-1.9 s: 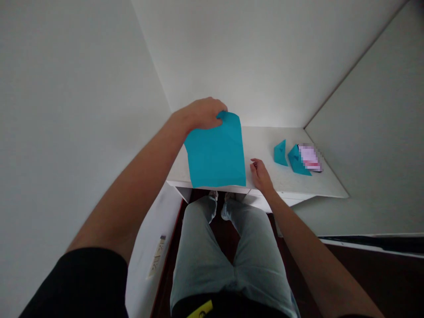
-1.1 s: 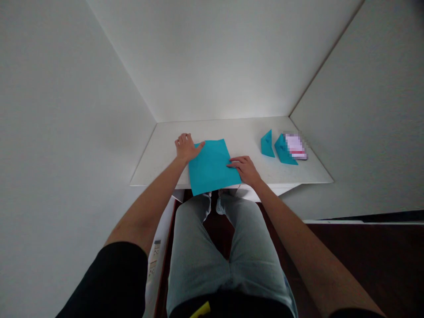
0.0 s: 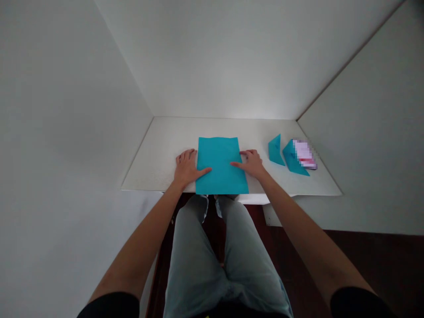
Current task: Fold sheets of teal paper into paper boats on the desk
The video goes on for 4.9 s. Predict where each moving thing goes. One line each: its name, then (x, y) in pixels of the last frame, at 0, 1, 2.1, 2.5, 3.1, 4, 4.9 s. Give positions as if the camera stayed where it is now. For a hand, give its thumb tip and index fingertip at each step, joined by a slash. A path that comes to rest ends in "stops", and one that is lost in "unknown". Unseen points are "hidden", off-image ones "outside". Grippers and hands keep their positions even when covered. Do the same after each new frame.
teal paper sheet: (221, 166) (221, 166) (224, 140) (226, 144) (224, 147) (227, 148) (227, 141)
left hand: (209, 168)/(199, 152) (207, 168)/(198, 149) (213, 134)/(210, 131) (211, 136)/(212, 135) (223, 143)/(224, 135) (225, 149)/(227, 139) (228, 139)/(227, 135)
right hand: (230, 163)/(238, 154) (224, 150)/(230, 137) (243, 131)/(244, 131) (249, 128)/(247, 133) (227, 144)/(223, 135) (234, 142)/(239, 128) (242, 129)/(236, 123)

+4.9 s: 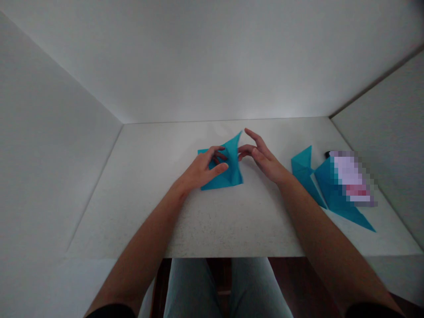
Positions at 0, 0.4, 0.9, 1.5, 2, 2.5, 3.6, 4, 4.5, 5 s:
teal paper sheet: (227, 165) (220, 158) (228, 167) (229, 161) (228, 165) (227, 171) (227, 178) (232, 176) (228, 178) (228, 179)
left hand: (230, 166)/(227, 151) (213, 143)/(221, 147) (209, 157)/(207, 146) (215, 161)/(221, 151) (220, 164)/(223, 158) (222, 168)/(226, 161) (219, 171)/(220, 161) (222, 173)/(223, 160) (223, 171)/(223, 150) (222, 172)/(227, 159)
right hand: (252, 149)/(240, 132) (255, 153)/(245, 125) (241, 153)/(244, 135) (240, 155)/(235, 151) (234, 164)/(227, 155) (229, 163)/(226, 151) (225, 170)/(221, 152) (236, 157)/(243, 146) (233, 163)/(231, 152) (233, 169)/(230, 164)

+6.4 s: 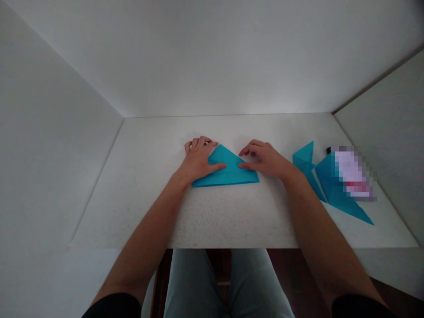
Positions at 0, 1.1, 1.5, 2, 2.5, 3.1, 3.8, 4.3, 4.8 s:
teal paper sheet: (226, 169) (225, 169) (225, 169) (224, 169) (224, 169) (223, 170) (233, 155) (232, 158) (231, 158)
left hand: (224, 164)/(219, 144) (227, 161)/(222, 161) (218, 166)/(219, 158) (220, 170)/(219, 159) (204, 172)/(199, 161) (208, 175)/(203, 161) (206, 157)/(210, 157) (204, 158)/(206, 158) (208, 156)/(207, 148)
right hand: (239, 165)/(239, 157) (240, 174)/(234, 166) (240, 162)/(239, 161) (228, 168)/(232, 164) (246, 168)/(248, 160) (241, 169)/(240, 160) (255, 152)/(247, 150) (255, 158)/(247, 156) (249, 154)/(243, 151)

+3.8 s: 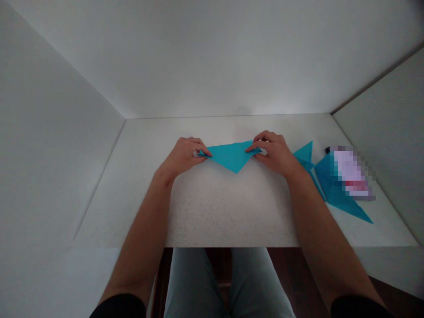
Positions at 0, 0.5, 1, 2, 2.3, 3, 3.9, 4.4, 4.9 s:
teal paper sheet: (233, 155) (232, 158) (230, 159) (232, 165) (232, 168) (231, 169) (231, 169) (232, 150) (229, 150)
left hand: (206, 157)/(210, 157) (204, 158)/(206, 159) (208, 157)/(207, 148) (208, 159)/(216, 156) (209, 163)/(219, 161) (212, 165)/(212, 158) (212, 168)/(208, 162) (217, 148)/(216, 147) (211, 159)/(213, 158)
right hand: (254, 152)/(246, 150) (255, 158)/(247, 156) (249, 155)/(242, 151) (246, 154)/(241, 154) (244, 165)/(238, 158) (242, 162)/(234, 160) (247, 162)/(249, 157) (259, 143)/(253, 138) (252, 161)/(248, 160)

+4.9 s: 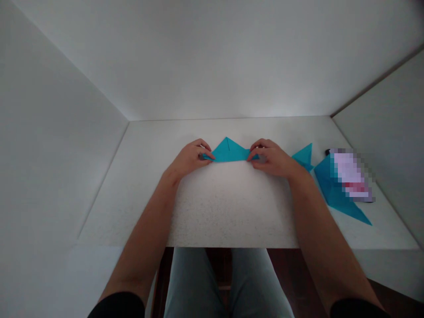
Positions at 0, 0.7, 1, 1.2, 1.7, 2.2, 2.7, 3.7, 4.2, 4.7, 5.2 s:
left hand: (211, 161)/(213, 160) (214, 163)/(205, 154) (214, 164)/(205, 158) (214, 164)/(205, 158) (214, 164)/(207, 156) (213, 164)/(206, 157) (213, 164)/(207, 158) (214, 164)/(208, 160) (215, 166)/(212, 163) (216, 165)/(217, 162) (212, 160)/(217, 159)
right hand: (251, 162)/(248, 161) (248, 153)/(249, 147) (248, 153)/(249, 147) (248, 152)/(249, 148) (250, 149)/(247, 152) (249, 153)/(247, 152) (249, 153)/(247, 151) (248, 155)/(246, 152) (246, 158)/(244, 152) (245, 159)/(242, 152) (246, 155)/(241, 149)

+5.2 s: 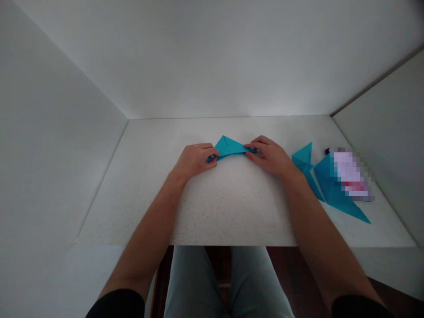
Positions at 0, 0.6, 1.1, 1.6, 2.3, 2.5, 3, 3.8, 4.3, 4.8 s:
teal paper sheet: (229, 148) (243, 145) (231, 158) (231, 158) (228, 161) stops
left hand: (212, 159)/(218, 158) (220, 156)/(227, 150) (227, 158)/(230, 146) (220, 154)/(228, 139) (214, 159)/(219, 154) (217, 166)/(217, 159) (216, 159)/(217, 154) (218, 158)/(221, 152) (214, 161)/(218, 151) (216, 160)/(217, 148)
right hand: (246, 154)/(242, 148) (241, 144)/(247, 130) (232, 156)/(229, 131) (240, 153)/(232, 135) (242, 160)/(234, 152) (241, 166)/(236, 160) (242, 157)/(239, 155) (232, 165)/(224, 159) (243, 158)/(239, 158) (240, 157)/(242, 155)

